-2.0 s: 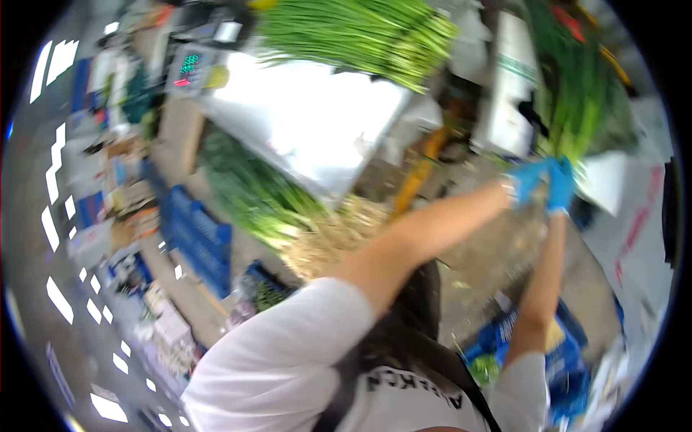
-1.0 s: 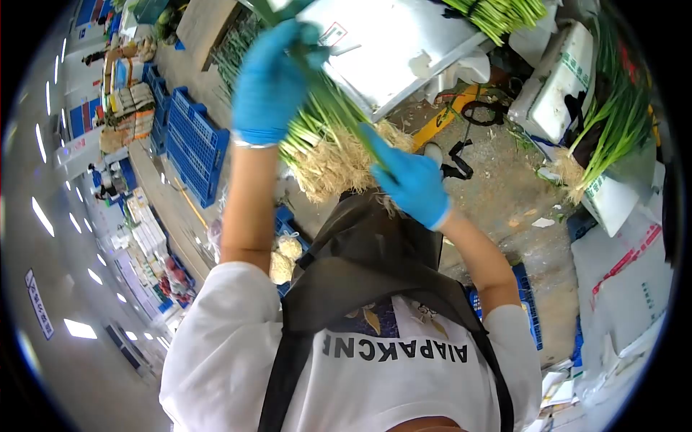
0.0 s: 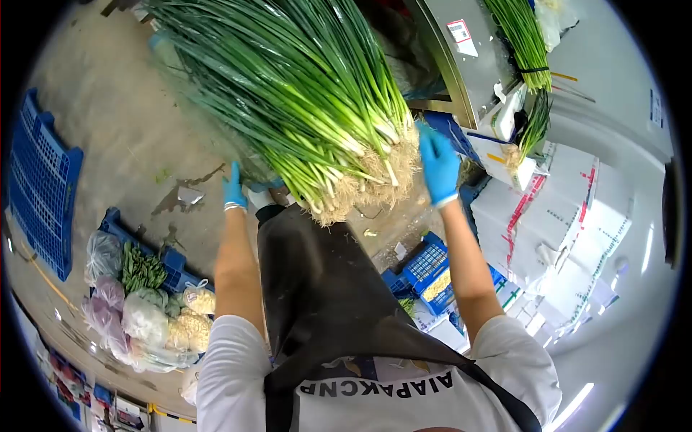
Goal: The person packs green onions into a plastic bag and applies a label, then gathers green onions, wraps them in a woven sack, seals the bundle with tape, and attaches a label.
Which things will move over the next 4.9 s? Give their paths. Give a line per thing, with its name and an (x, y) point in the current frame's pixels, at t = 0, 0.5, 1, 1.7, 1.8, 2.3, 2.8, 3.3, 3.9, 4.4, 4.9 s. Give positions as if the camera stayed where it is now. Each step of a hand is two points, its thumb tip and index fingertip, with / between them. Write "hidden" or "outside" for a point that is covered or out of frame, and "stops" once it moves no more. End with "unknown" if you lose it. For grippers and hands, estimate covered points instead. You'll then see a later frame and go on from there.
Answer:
green woven sack: (243, 162) (200, 157) (238, 147) (305, 87) (298, 84) (310, 57) (309, 63) (316, 85) (322, 98) (309, 79) (303, 69)
yellow tape roll: hidden hidden hidden hidden hidden outside outside outside outside (527, 57) (431, 172)
thin clear tape roll: hidden hidden hidden hidden hidden outside outside outside outside (504, 31) (443, 130)
left hand: (237, 165)/(242, 163) (248, 200)/(246, 199) (319, 213)/(311, 221) (366, 147)/(370, 124) (357, 135)/(364, 120) (420, 154)/(443, 127) (367, 155)/(415, 116) (382, 121)/(405, 105) (383, 115)/(402, 101) (382, 128)/(410, 108) (372, 153)/(414, 119)
right hand: (419, 138)/(421, 124) (417, 60)/(426, 61) (450, 90)/(435, 85) (371, 158)/(372, 144) (366, 160)/(366, 145) (367, 180)/(366, 154) (426, 160)/(406, 144) outside outside (538, 65)/(533, 64) (426, 196)/(441, 185)

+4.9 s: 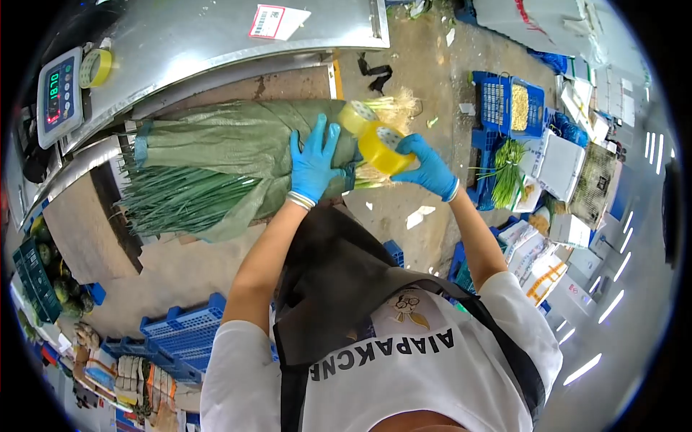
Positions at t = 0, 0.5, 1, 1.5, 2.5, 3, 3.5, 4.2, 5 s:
green woven sack: (254, 146) (260, 148) (262, 149) (267, 148) (303, 140) (296, 130) (285, 144) (285, 136) (260, 169)
yellow tape roll: (386, 149) (434, 188) hidden hidden hidden (308, 20) hidden hidden hidden
thin clear tape roll: (358, 119) (343, 134) (343, 135) (391, 144) (386, 206) (356, 77) (371, 200) (374, 91) (285, 238)
left hand: (344, 170)/(336, 125) (343, 168)/(340, 142) (344, 170)/(342, 139) (347, 169)/(336, 125) (344, 167)/(360, 144) (340, 169)/(356, 148) (343, 167)/(353, 148) (344, 170)/(352, 150) (289, 174)/(280, 133)
right hand: (396, 175)/(401, 151) (446, 215)/(449, 191) (383, 76)/(365, 61) (385, 160)/(389, 157) (377, 218)/(375, 213) (351, 70)/(344, 80) (356, 208)/(353, 216) (387, 76)/(374, 79) (291, 218)/(280, 224)

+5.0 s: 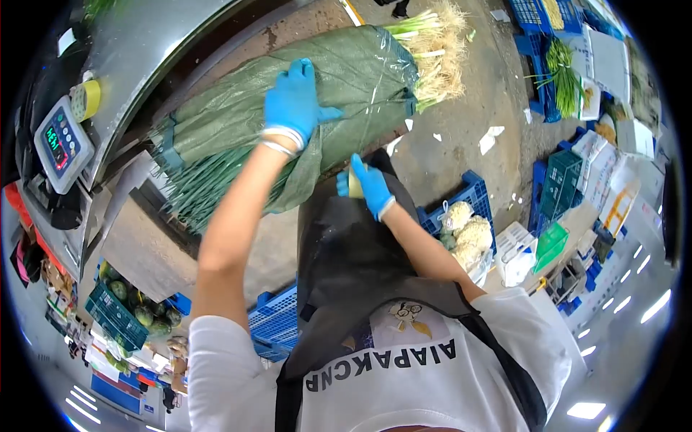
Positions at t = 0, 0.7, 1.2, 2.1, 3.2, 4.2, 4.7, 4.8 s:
large bundle of green onions: (297, 113) (324, 153) (324, 160) (329, 183) (334, 188) (356, 170) stops
green woven sack: (297, 108) (325, 154) (326, 161) (329, 184) (335, 189) (357, 175) stops
thin clear tape roll: (354, 181) (380, 174) (408, 149) hidden hidden (405, 192) (398, 198) (395, 196)
left hand: (334, 101)/(306, 62) (270, 197)/(262, 180) (286, 202)/(294, 199) (293, 211)/(299, 208) (296, 223)/(301, 219) (397, 190)/(403, 177) (351, 221)/(346, 211) (285, 213)/(285, 207)
right hand: (355, 157)/(345, 169) (376, 148)/(365, 152) (397, 158)/(400, 159) (362, 190)/(348, 191) (364, 234)/(382, 209) (386, 232)/(390, 214) (407, 193)/(412, 172) (406, 194)/(407, 178)

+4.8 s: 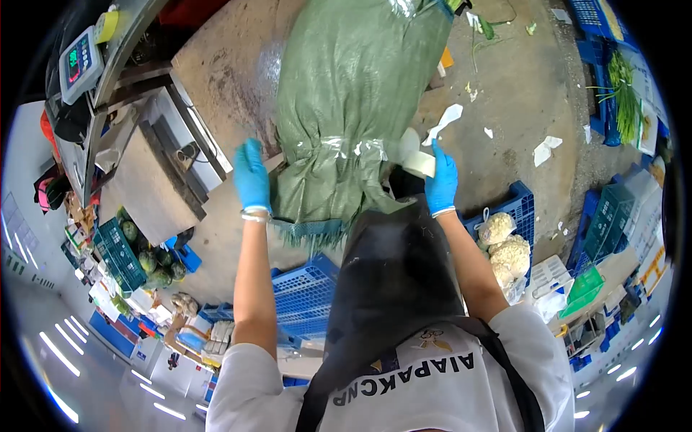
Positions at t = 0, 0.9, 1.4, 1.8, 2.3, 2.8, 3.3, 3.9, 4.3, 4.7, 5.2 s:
large bundle of green onions: (346, 97) (346, 97) (338, 123) (341, 133) (341, 133) (341, 133) (344, 90) (337, 66) (346, 79) stops
green woven sack: (346, 103) (346, 103) (338, 128) (341, 133) (341, 133) (341, 133) (340, 91) (327, 68) (331, 78) stops
thin clear tape roll: (417, 163) (345, 215) (294, 250) (368, 209) (392, 206) (343, 181) (283, 153) (348, 173) (384, 175) (390, 170) (384, 169)
left hand: (261, 147)/(265, 142) (295, 162)/(296, 157) (293, 244)/(295, 227) (358, 213)/(345, 202) (263, 149)/(273, 153) (317, 154)/(325, 154) (247, 171)/(241, 162) (243, 216)/(240, 209) (334, 181)/(337, 183) (327, 196)/(332, 192) (310, 211)/(320, 204)
right hand: (433, 163)/(437, 141) (385, 150)/(366, 148) (316, 238)/(316, 210) (388, 224)/(393, 201) (382, 202)/(381, 186) (345, 179)/(345, 163) (295, 162)/(265, 134) (273, 156)/(243, 122) (222, 129)/(231, 105) (193, 14)/(200, 11) (403, 89)/(374, 71)

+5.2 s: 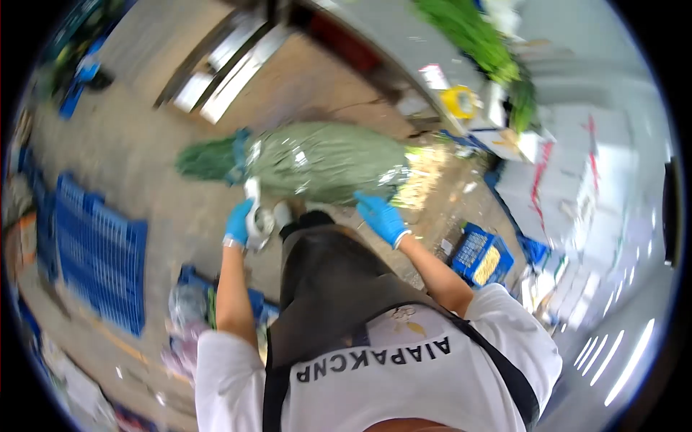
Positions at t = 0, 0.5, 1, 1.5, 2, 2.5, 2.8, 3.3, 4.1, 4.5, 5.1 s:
thin clear tape roll: (259, 222) (263, 237) (263, 237) (263, 237) (263, 237) (263, 237) (263, 237) (268, 222) (250, 208) (260, 212) (277, 272)
small curved knife: hidden hidden hidden (505, 26) (481, 31) (531, 56) (440, 136) (304, 187) (286, 178) (282, 173) (253, 175)
left hand: (249, 202)/(254, 204) (252, 195)/(253, 201) (476, 86)/(468, 79) (493, 52)/(485, 54) (492, 51)/(477, 48) (467, 87)/(461, 81) (283, 200)/(278, 201) (252, 201)/(254, 208) (216, 199)/(221, 196) (220, 208)/(222, 205) (239, 271)/(240, 268)
right hand: (361, 208)/(359, 193) (474, 167)/(475, 158) (506, 44)/(504, 41) (493, 68)/(493, 57) (478, 25)/(477, 25) (534, 65)/(524, 57) (439, 133)/(426, 142) (314, 189)/(308, 194) (287, 172)/(293, 172) (283, 183)/(288, 180) (250, 178)/(246, 176)

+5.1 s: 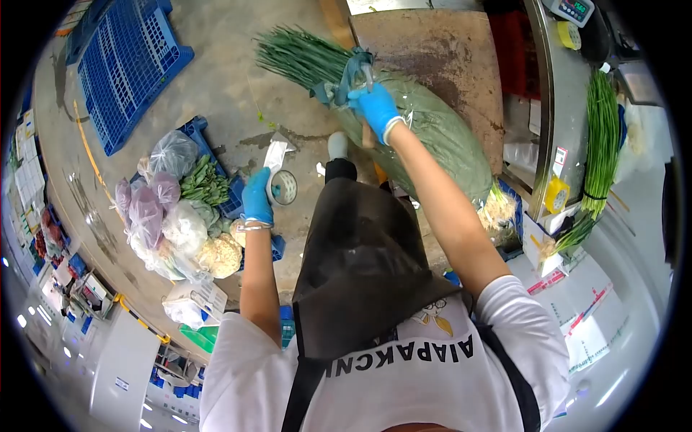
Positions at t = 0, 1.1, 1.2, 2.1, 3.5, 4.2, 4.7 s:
large bundle of green onions: (405, 130) (405, 130) (405, 130) (405, 130) (375, 124) (365, 136) (365, 120)
green woven sack: (422, 135) (422, 135) (422, 135) (422, 135) (403, 142) (403, 153) (400, 134)
yellow tape roll: (557, 195) (557, 195) (557, 195) (568, 247) hidden hidden (340, 63)
small curved knife: (368, 92) (521, 274) (544, 279) (592, 246) hidden hidden hidden
left hand: (264, 170)/(267, 167) (449, 177)/(452, 165) (486, 192)/(488, 181) (560, 265)/(568, 256) (343, 116)/(344, 112) (342, 131)/(343, 125) (322, 140)/(320, 123)
right hand: (358, 91)/(354, 86) (519, 281)/(513, 273) (547, 286)/(542, 282) (583, 246)/(576, 240) (366, 71)/(366, 72) (348, 71)/(344, 79) (349, 50)/(341, 68)

